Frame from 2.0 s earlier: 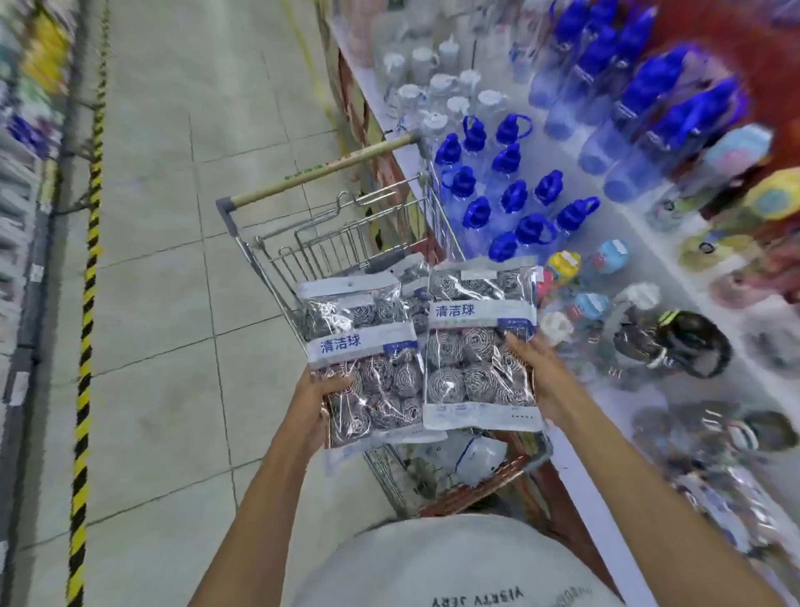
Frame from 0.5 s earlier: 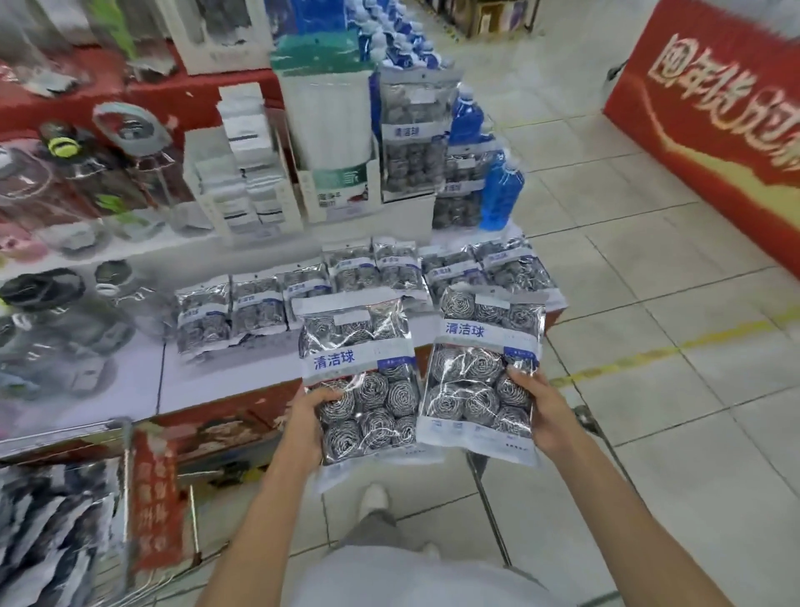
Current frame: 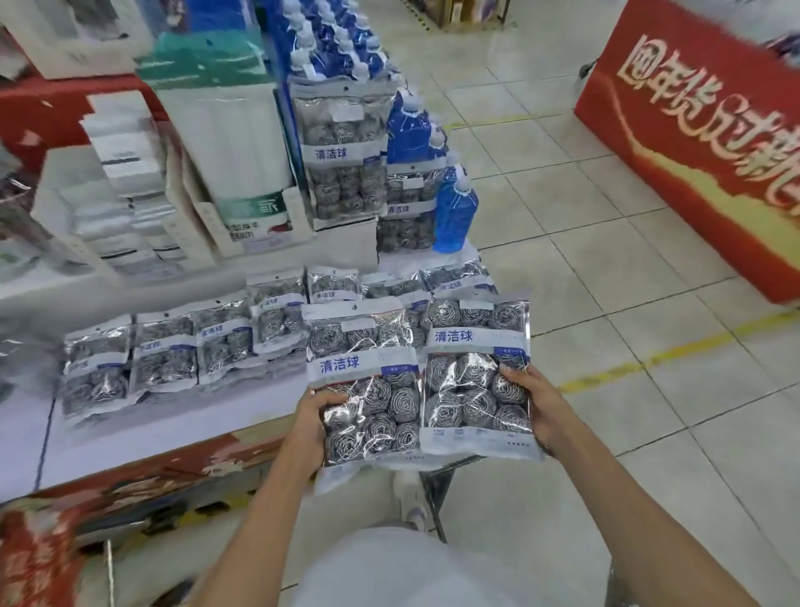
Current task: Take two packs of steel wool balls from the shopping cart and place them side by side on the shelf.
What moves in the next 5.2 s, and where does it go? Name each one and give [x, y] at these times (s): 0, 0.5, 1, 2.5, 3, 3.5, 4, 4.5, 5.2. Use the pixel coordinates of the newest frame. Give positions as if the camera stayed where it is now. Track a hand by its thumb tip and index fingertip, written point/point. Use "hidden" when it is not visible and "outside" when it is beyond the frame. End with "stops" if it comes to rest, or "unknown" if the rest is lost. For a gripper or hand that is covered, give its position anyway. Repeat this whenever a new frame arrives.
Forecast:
pack of steel wool balls: [365, 388] [404, 322] [415, 300] [415, 297] [407, 282] stops
pack of steel wool balls: [478, 373] [500, 314] [478, 300] [468, 295] [462, 266] stops
left hand: [350, 404]/[348, 393] [399, 314]/[382, 317] [419, 294]/[401, 307] [401, 300]/[387, 302] [390, 346]/[387, 355] [311, 522]/[295, 543] outside outside outside
right hand: [493, 372]/[497, 362] [521, 288]/[517, 287] [495, 266]/[491, 268] [489, 281]/[491, 283] [416, 295]/[396, 292] [303, 424]/[272, 424] [144, 524]/[141, 515] outside outside

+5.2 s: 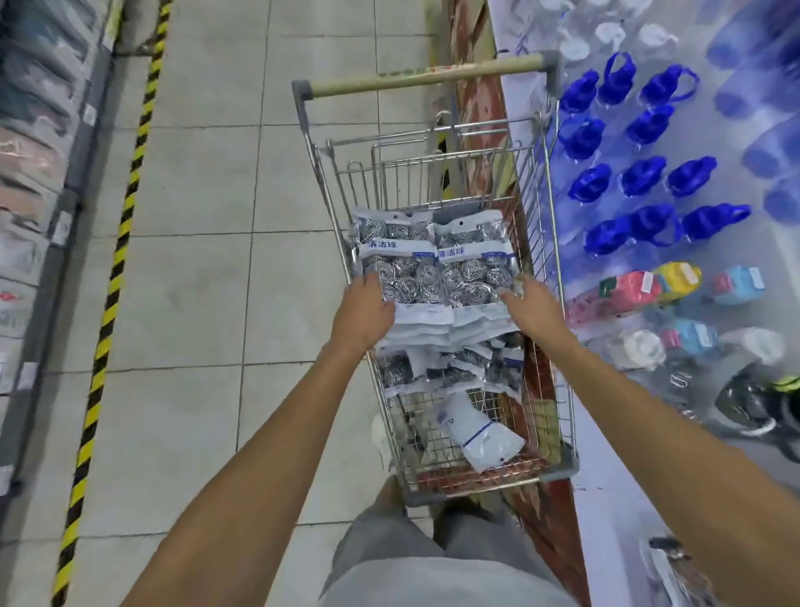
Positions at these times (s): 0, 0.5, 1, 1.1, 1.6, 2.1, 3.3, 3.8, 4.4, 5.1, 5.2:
pack of steel wool balls: [400, 265] [397, 270] [408, 280] [410, 282] [389, 324] [411, 398] outside outside outside outside outside
pack of steel wool balls: [475, 260] [476, 271] [478, 269] [480, 270] [504, 315] [561, 508] outside outside outside outside outside
left hand: [389, 302]/[375, 286] [386, 274]/[365, 262] [404, 269]/[380, 265] [405, 274]/[390, 271] [378, 322]/[374, 315] [391, 404]/[397, 384] outside outside outside outside outside
right hand: [500, 292]/[515, 278] [485, 257]/[512, 259] [477, 256]/[506, 252] [480, 263]/[507, 254] [519, 327]/[536, 291] [590, 519]/[612, 504] outside outside outside outside outside

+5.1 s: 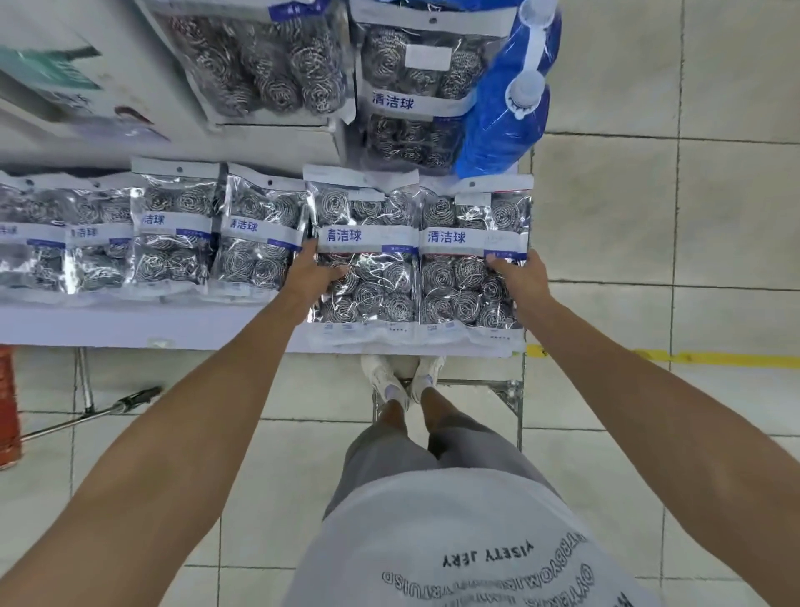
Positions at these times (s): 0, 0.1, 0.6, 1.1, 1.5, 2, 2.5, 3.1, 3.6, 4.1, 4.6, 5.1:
pack of steel wool balls: [365, 254] [365, 258] [374, 272] [382, 219] stops
pack of steel wool balls: [474, 259] [474, 261] [477, 275] [496, 234] stops
left hand: [346, 272]/[329, 245] [345, 276]/[334, 250] [339, 279]/[321, 259] [179, 418]/[182, 419] [30, 605]/[24, 597] outside outside outside outside outside outside outside
right hand: [488, 259]/[506, 252] [489, 261]/[509, 254] [489, 284]/[510, 268] [247, 362]/[240, 327] [32, 502]/[31, 469] outside outside outside outside outside outside outside

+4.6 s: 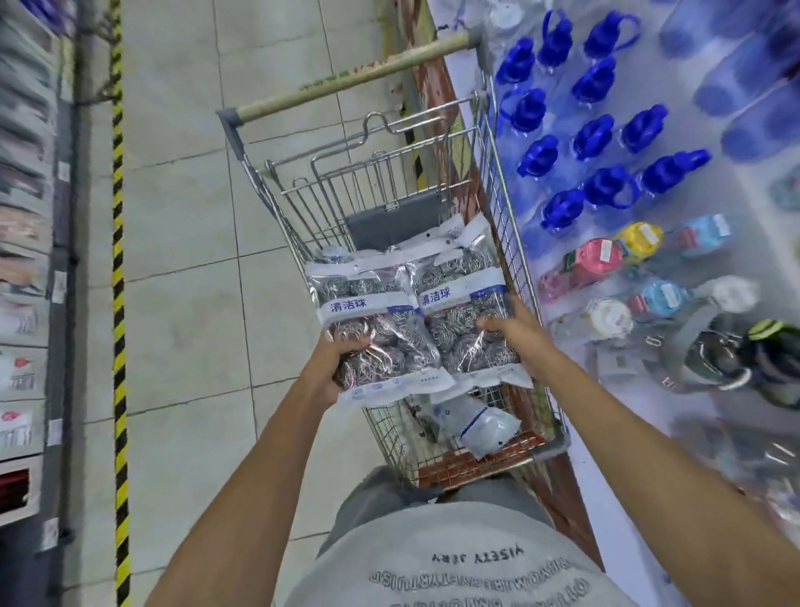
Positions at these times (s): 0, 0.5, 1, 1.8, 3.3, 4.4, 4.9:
pack of steel wool balls: [375, 328] [384, 380] [503, 520] outside outside outside outside
pack of steel wool balls: [468, 313] [526, 431] outside outside outside outside outside
left hand: [379, 346]/[359, 324] [362, 420]/[360, 379] [486, 585]/[494, 516] outside outside outside outside
right hand: [473, 320]/[501, 288] [532, 471]/[559, 446] outside outside outside outside outside

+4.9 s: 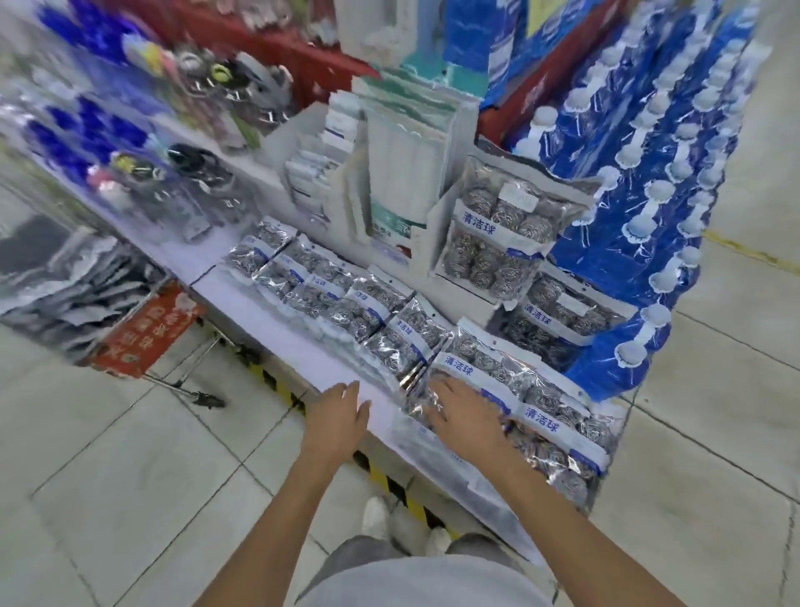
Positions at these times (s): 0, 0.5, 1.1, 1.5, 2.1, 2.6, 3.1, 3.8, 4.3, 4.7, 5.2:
pack of steel wool balls: [31, 288] [31, 288] [31, 288] [31, 288] [31, 288] [2, 309] [22, 305] outside outside outside [68, 322]
pack of steel wool balls: [85, 254] [85, 254] [85, 254] [85, 254] [85, 254] [70, 268] [69, 266] [53, 263] [33, 254] [79, 267] [172, 358]
left hand: [364, 399]/[353, 387] [185, 443]/[179, 442] [43, 392]/[42, 394] outside/[0, 345] outside outside outside outside outside outside [16, 307]/[59, 301]
right hand: [430, 404]/[429, 378] [238, 392]/[241, 376] [119, 362]/[133, 355] [35, 291]/[43, 290] outside [29, 246]/[53, 239] [31, 251]/[47, 248] [15, 254]/[36, 246] outside/[20, 224] [54, 259]/[79, 242] [143, 360]/[187, 349]

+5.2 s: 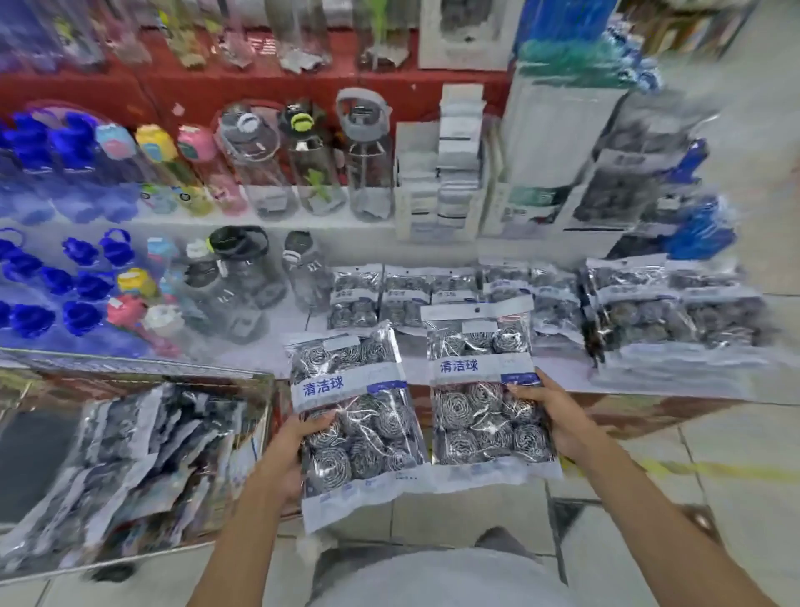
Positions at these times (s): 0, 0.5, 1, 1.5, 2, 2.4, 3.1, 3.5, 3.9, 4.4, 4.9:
pack of steel wool balls: [358, 419] [518, 398] [626, 350] [667, 315] [668, 313] [652, 312] [642, 317] [660, 316] [659, 308] [659, 308] hidden
pack of steel wool balls: [488, 394] [679, 426] outside outside [785, 306] [772, 300] [781, 299] outside outside outside hidden
left hand: [344, 417]/[329, 404] [526, 389]/[513, 376] [655, 328]/[617, 322] [707, 290]/[663, 297] [707, 292]/[676, 297] [669, 296]/[655, 288] [657, 298]/[629, 297] [670, 305]/[640, 301] [679, 356]/[645, 366] [598, 499]/[565, 505] [414, 536]/[384, 544]
right hand: [506, 397]/[509, 375] [714, 429]/[697, 414] outside outside [789, 302]/[783, 303] [775, 295]/[778, 298] [776, 304]/[782, 297] [781, 305]/[775, 292] [730, 324]/[701, 315] [617, 401]/[587, 389] [450, 440]/[433, 431]

